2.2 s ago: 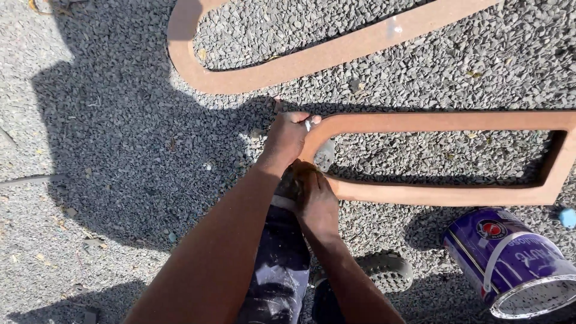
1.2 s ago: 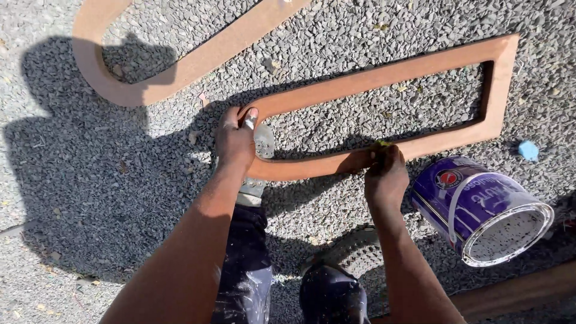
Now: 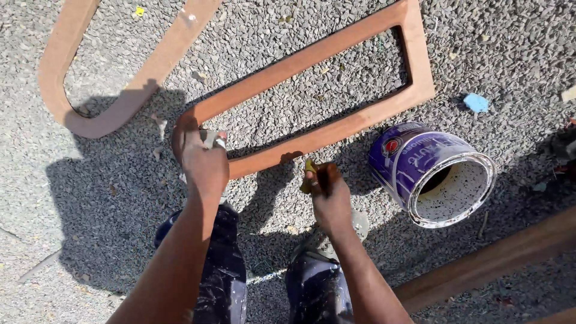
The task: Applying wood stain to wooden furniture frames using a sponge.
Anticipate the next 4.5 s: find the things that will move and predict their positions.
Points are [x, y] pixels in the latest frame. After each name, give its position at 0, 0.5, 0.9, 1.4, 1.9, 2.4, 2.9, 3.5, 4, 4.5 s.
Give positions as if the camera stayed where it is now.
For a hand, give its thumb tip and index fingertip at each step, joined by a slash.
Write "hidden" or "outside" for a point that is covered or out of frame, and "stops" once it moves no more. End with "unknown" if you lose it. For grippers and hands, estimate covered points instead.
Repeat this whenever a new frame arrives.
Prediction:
dark-stained arched wooden frame: [306, 95] [318, 99] [318, 99] [318, 99] [318, 99] [318, 99] [318, 99] [318, 99] [318, 99] [324, 99]
yellow stain-soaked sponge: [310, 176] hidden hidden hidden hidden [515, 202] [512, 195] [528, 241] [423, 107] [417, 99]
purple paint can: [432, 175] [432, 175] [432, 175] [432, 175] [432, 175] [441, 183] [439, 182] [460, 203] stops
left hand: [218, 132]/[202, 126] [349, 231]/[334, 218] [346, 230]/[343, 215] [371, 219]/[359, 214] [432, 226]/[405, 199] [480, 236]/[422, 201] [474, 244]/[423, 206] [462, 247]/[432, 221] [357, 203]/[349, 184] [332, 138]/[318, 131]
right hand: [309, 175]/[312, 176] [431, 185]/[430, 171] [429, 172]/[425, 164] [438, 187]/[440, 181] [441, 190]/[442, 181] [507, 209]/[501, 192] [504, 207]/[502, 185] [526, 246]/[533, 235] [420, 115]/[434, 114] [403, 108]/[411, 107]

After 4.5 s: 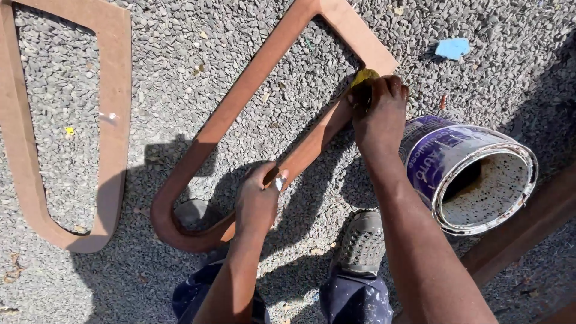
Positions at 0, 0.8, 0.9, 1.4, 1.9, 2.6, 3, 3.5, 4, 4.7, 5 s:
dark-stained arched wooden frame: [270, 124] [271, 131] [267, 137] [275, 137] [276, 146] [274, 138] [270, 137] [226, 175] [119, 240] [4, 270] [11, 274]
yellow stain-soaked sponge: [364, 82] [392, 47] [388, 77] [380, 39] outside [381, 72] [360, 83] [261, 240] outside outside outside
left hand: [286, 173]/[275, 165] [285, 156]/[285, 154] [284, 157]/[285, 154] [289, 158]/[286, 156] [278, 159]/[281, 154] [286, 156]/[286, 154] [278, 159]/[279, 156] [229, 257]/[234, 245] outside/[93, 303] outside [44, 289]/[55, 271]
right hand: [354, 98]/[363, 93] [389, 63]/[391, 65] [383, 78]/[387, 80] [366, 44]/[374, 45] [332, 11]/[339, 11] [368, 83]/[372, 84] [353, 92]/[362, 93] [269, 259]/[281, 240] outside outside outside

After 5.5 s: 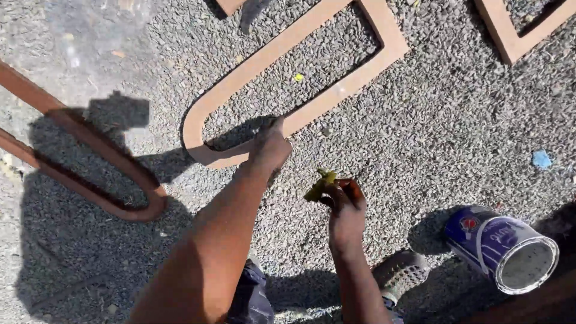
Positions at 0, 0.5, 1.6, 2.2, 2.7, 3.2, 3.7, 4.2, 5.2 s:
pale arched wooden frame: [295, 81] [364, 136] [501, 252] [491, 216] [478, 231] [464, 231] [468, 234] [507, 244] [488, 250]
yellow stain-soaked sponge: [320, 184] [449, 239] [561, 297] [522, 271] [498, 255] [508, 255] [520, 255] [529, 264] outside
left hand: [286, 142]/[280, 121] [399, 185]/[386, 152] [539, 302]/[524, 279] [503, 244]/[506, 245] [504, 219]/[490, 245] [481, 222]/[477, 236] [497, 229]/[485, 242] [547, 245]/[529, 272] [535, 259]/[487, 266]
right hand: [320, 182]/[323, 182] [456, 240]/[456, 242] [570, 303]/[567, 301] [472, 242]/[469, 247] [497, 249]/[502, 249] [478, 258]/[478, 270] [520, 265]/[516, 249] [538, 265]/[529, 261] outside

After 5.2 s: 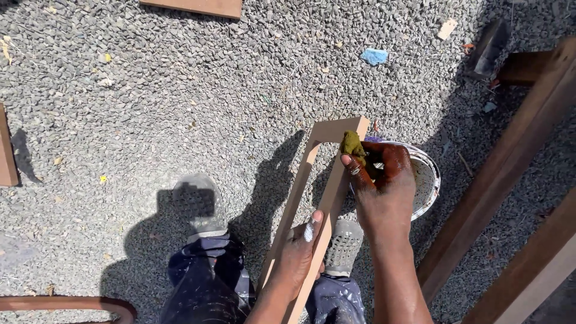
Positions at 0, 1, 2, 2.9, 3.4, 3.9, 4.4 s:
pale arched wooden frame: [311, 216] [298, 210] [292, 219] [294, 213] [299, 216] [317, 196] [323, 201]
yellow stain-soaked sponge: [353, 147] [320, 137] [322, 158] [309, 213] [330, 206] [337, 241] hidden
left hand: [317, 218]/[318, 230] [307, 213]/[312, 230] [305, 211]/[309, 227] [307, 213]/[316, 221] [312, 205]/[319, 222] [326, 212]/[340, 215] [343, 216]/[348, 231]
right hand: [346, 158]/[363, 147] [309, 152]/[330, 143] [320, 171]/[328, 166] [315, 210]/[318, 209] [326, 203]/[335, 207] [330, 254]/[335, 260] [395, 116]/[405, 123]

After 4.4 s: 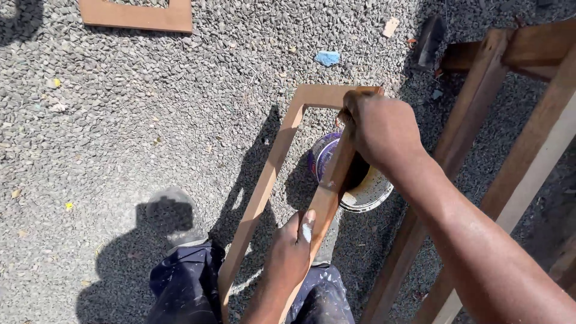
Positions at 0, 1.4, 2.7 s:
pale arched wooden frame: [292, 202] [283, 195] [265, 168]
yellow stain-soaked sponge: hidden [299, 84] [279, 228]
left hand: [310, 215]/[318, 227] [280, 233]/[278, 242] [272, 216]/[276, 216]
right hand: [346, 119]/[355, 125] [299, 93]/[302, 103] [278, 234]/[287, 231]

